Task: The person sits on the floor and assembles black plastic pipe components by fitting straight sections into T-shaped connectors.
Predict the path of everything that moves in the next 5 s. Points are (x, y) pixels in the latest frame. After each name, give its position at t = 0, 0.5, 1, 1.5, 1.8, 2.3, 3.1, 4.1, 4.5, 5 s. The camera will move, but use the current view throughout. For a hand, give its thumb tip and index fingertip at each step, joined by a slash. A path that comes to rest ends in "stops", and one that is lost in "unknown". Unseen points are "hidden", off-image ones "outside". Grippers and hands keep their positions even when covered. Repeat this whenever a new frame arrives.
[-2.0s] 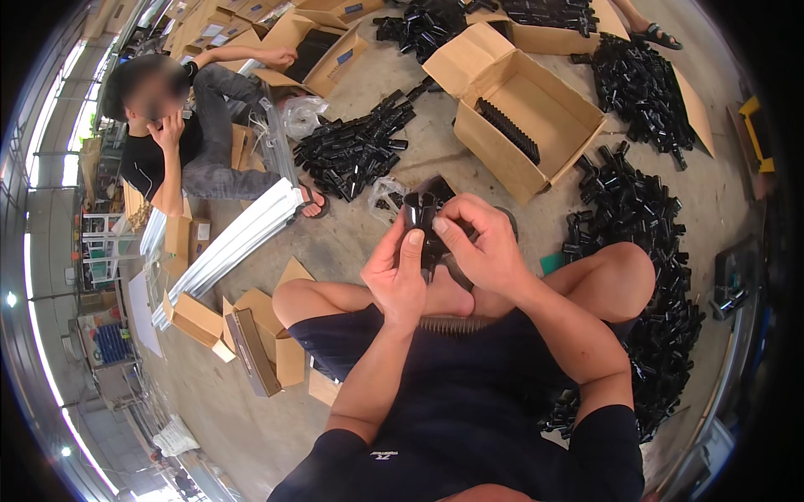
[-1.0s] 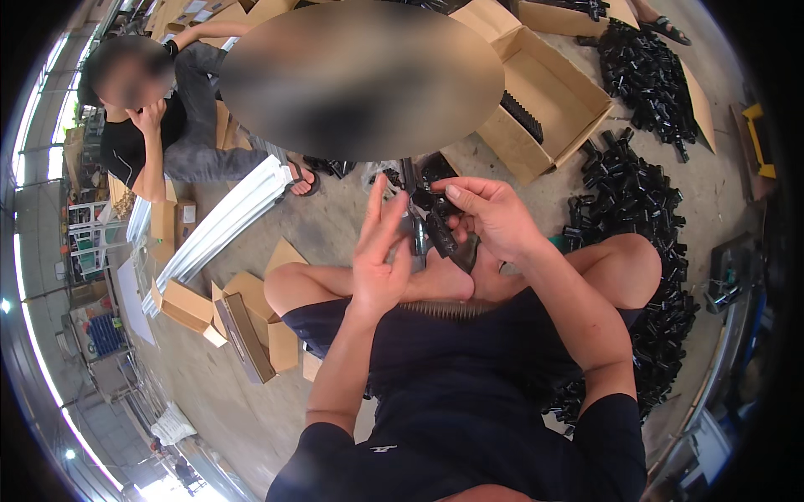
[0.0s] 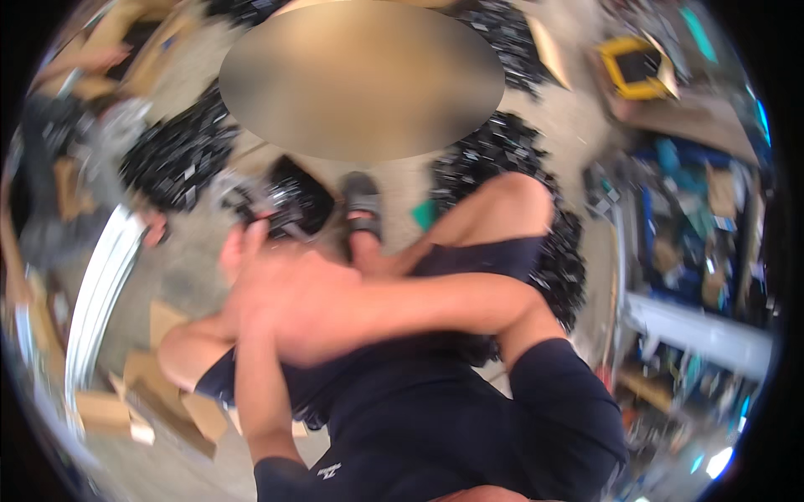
black T-shaped pipe connector: (258, 226) (272, 221) (306, 244) (318, 247) (333, 239) (339, 242) (340, 244) (245, 222) (243, 216) (270, 203)
left hand: (263, 223)/(264, 212) (255, 218)/(262, 205) (299, 233)/(302, 216) (314, 237)/(314, 218) (338, 246)/(333, 227) (343, 257)/(336, 237) (341, 256)/(337, 236) (239, 212)/(237, 202) (251, 219)/(241, 212) (276, 217)/(259, 203)
right hand: (264, 352)/(253, 320) (247, 455)/(210, 444) (338, 250)/(314, 224) (353, 253)/(333, 239) (339, 240)/(334, 212) (340, 238)/(335, 219) (342, 239)/(338, 222) (300, 194)/(295, 190) (297, 199)/(293, 197) (286, 180)/(283, 179)

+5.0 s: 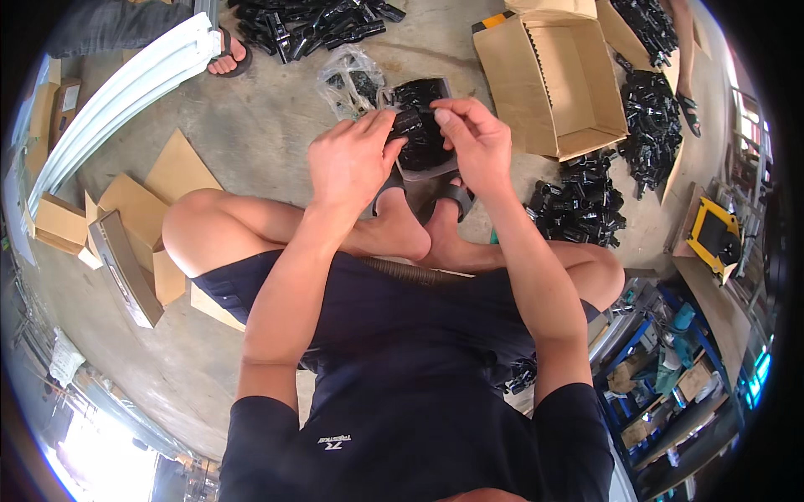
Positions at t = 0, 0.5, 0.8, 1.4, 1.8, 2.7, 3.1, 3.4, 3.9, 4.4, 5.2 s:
black T-shaped pipe connector: (403, 125) (407, 151) (412, 143) (421, 153) (424, 141) (239, 102) (271, 92) (289, 91) (425, 164) (452, 208) (453, 227)
left hand: (398, 143)/(390, 117) (400, 149)/(396, 139) (404, 154)/(398, 129) (430, 172)/(417, 139) (429, 156)/(424, 132) (202, 99)/(213, 88) (229, 89)/(244, 76) (253, 84)/(262, 75) (410, 145)/(407, 127) (446, 202)/(440, 176) (451, 225)/(441, 200)
right hand: (437, 115)/(433, 110) (412, 147)/(413, 140) (433, 139)/(435, 130) (442, 152)/(435, 129) (448, 137)/(444, 114) (352, 109)/(355, 105) (333, 113)/(334, 110) (346, 113)/(341, 103) (502, 173)/(502, 158) (477, 201)/(471, 191) (475, 225)/(476, 217)

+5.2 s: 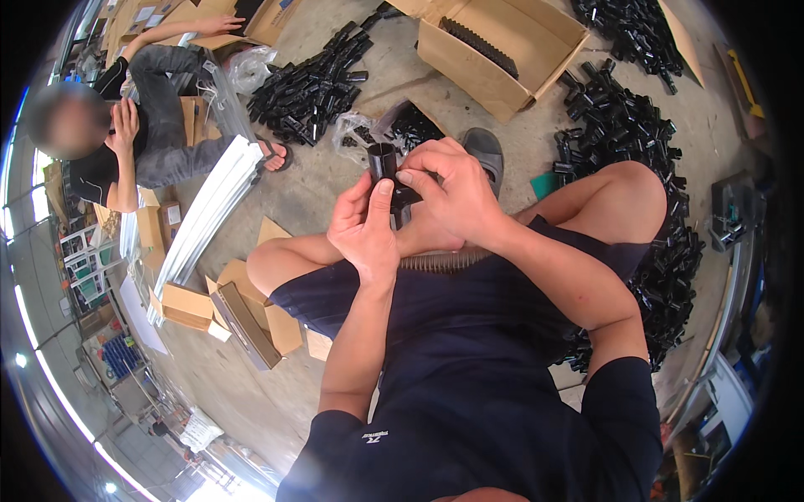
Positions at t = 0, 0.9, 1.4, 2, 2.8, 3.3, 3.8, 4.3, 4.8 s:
black T-shaped pipe connector: (391, 186) (394, 186) (395, 185) (393, 185) (380, 185) (435, 163) hidden hidden hidden
left hand: (384, 184)/(371, 172) (381, 186)/(371, 173) (385, 185)/(374, 172) (383, 186)/(372, 173) (361, 191)/(355, 179) (380, 159)/(387, 136) (382, 157)/(393, 147) (364, 149)/(375, 139) (408, 124)/(431, 115)
right hand: (409, 177)/(410, 171) (407, 176)/(410, 171) (407, 176)/(411, 171) (409, 178)/(412, 172) (393, 180)/(400, 176) (456, 185)/(468, 160) (682, 332)/(672, 338) (689, 186)/(688, 190) (537, 73)/(541, 72)

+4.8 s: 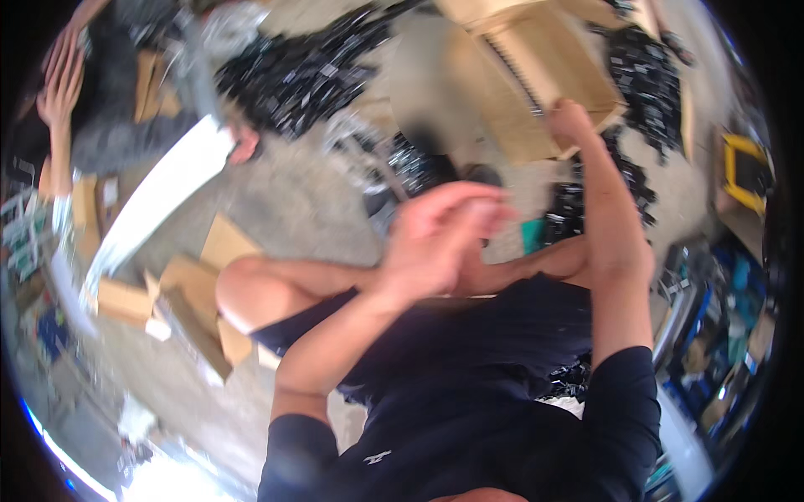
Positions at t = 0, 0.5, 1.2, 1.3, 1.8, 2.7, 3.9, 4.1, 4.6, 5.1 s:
black T-shaped pipe connector: hidden hidden (521, 95) (498, 140) (469, 217) (444, 216) (389, 219) (399, 216) (450, 244) (460, 244)
left hand: (498, 206)/(517, 197) (722, 346)/(717, 322) (454, 198)/(444, 159) (467, 205)/(448, 157) (446, 229)/(452, 211) (454, 240)/(449, 212) (403, 218)/(405, 199) (401, 225)/(402, 201) (451, 264)/(436, 211) (463, 267)/(450, 214)
right hand: (560, 121)/(562, 119) (535, 114)/(536, 108) (533, 105)/(534, 90) (508, 147)/(509, 128) (507, 227)/(518, 185) (471, 245)/(478, 214) outside outside (479, 271)/(476, 232) (473, 265)/(470, 231)

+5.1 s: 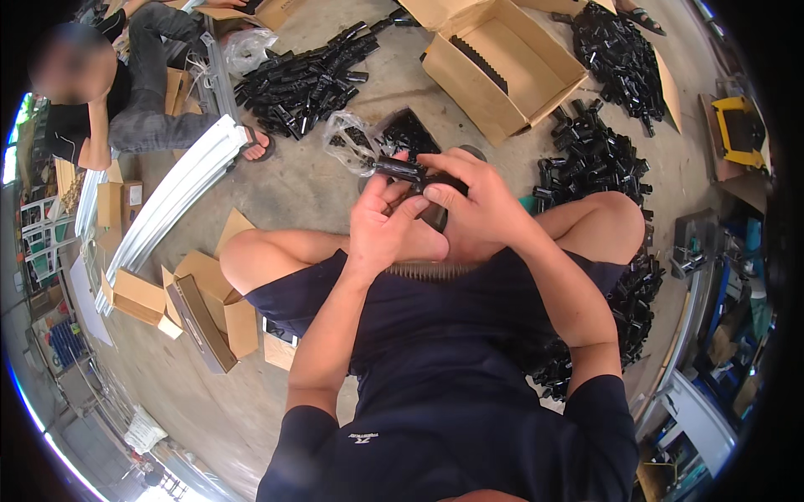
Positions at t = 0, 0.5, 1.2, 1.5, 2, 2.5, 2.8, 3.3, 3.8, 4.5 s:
black T-shaped pipe connector: (418, 177) (393, 157) (337, 117) (347, 111) (359, 104) (360, 114) (362, 114) (308, 97) (294, 105) (309, 94)
left hand: (425, 199)/(409, 156) (399, 179)/(380, 138) (354, 125)/(301, 95) (362, 121)/(318, 84) (370, 123)/(327, 78) (375, 135)/(326, 86) (376, 134)/(329, 90) (313, 110)/(302, 104) (296, 115)/(290, 113) (304, 105)/(304, 103)
right hand: (430, 191)/(425, 164) (415, 158)/(412, 142) (399, 158)/(395, 154) (403, 157)/(401, 154) (387, 109)/(378, 100) (375, 119)/(366, 115) (377, 122)/(360, 113) (391, 148)/(392, 146) (374, 173)/(379, 170) (370, 172)/(368, 165)

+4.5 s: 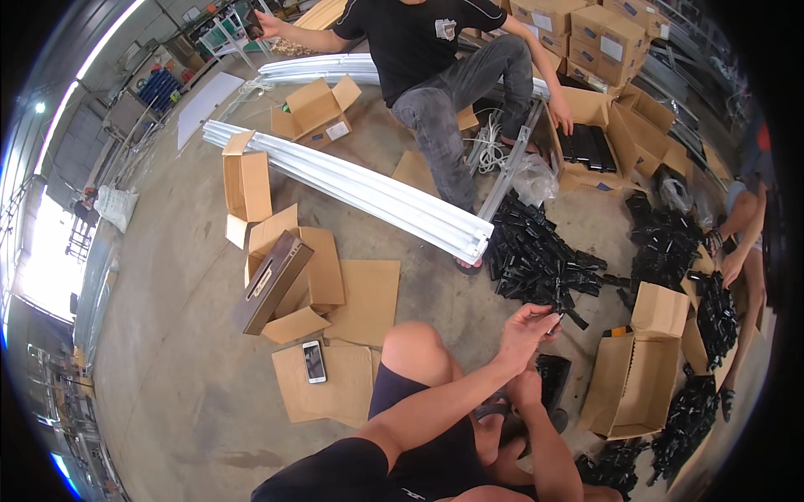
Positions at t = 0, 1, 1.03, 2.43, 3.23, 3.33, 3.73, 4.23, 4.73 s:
black T-shaped pipe connector: (562, 314) (577, 357) (579, 358) (577, 363) (577, 361) (576, 361) (577, 364) (572, 359) (585, 388)
left hand: (553, 317)/(551, 311) (568, 357)/(567, 351) (570, 358)/(568, 352) (567, 373)/(567, 364) (565, 368)/(564, 359) (565, 369)/(565, 360) (566, 371)/(566, 362) (563, 366)/(560, 356) (574, 391)/(580, 366)
right hand: (510, 371)/(512, 364) (583, 381)/(585, 374) (583, 379)/(585, 373) (581, 374)/(576, 374) (579, 375)/(578, 370) (579, 374)/(577, 370) (581, 374)/(579, 372) (583, 376)/(577, 375) (594, 326)/(604, 319)

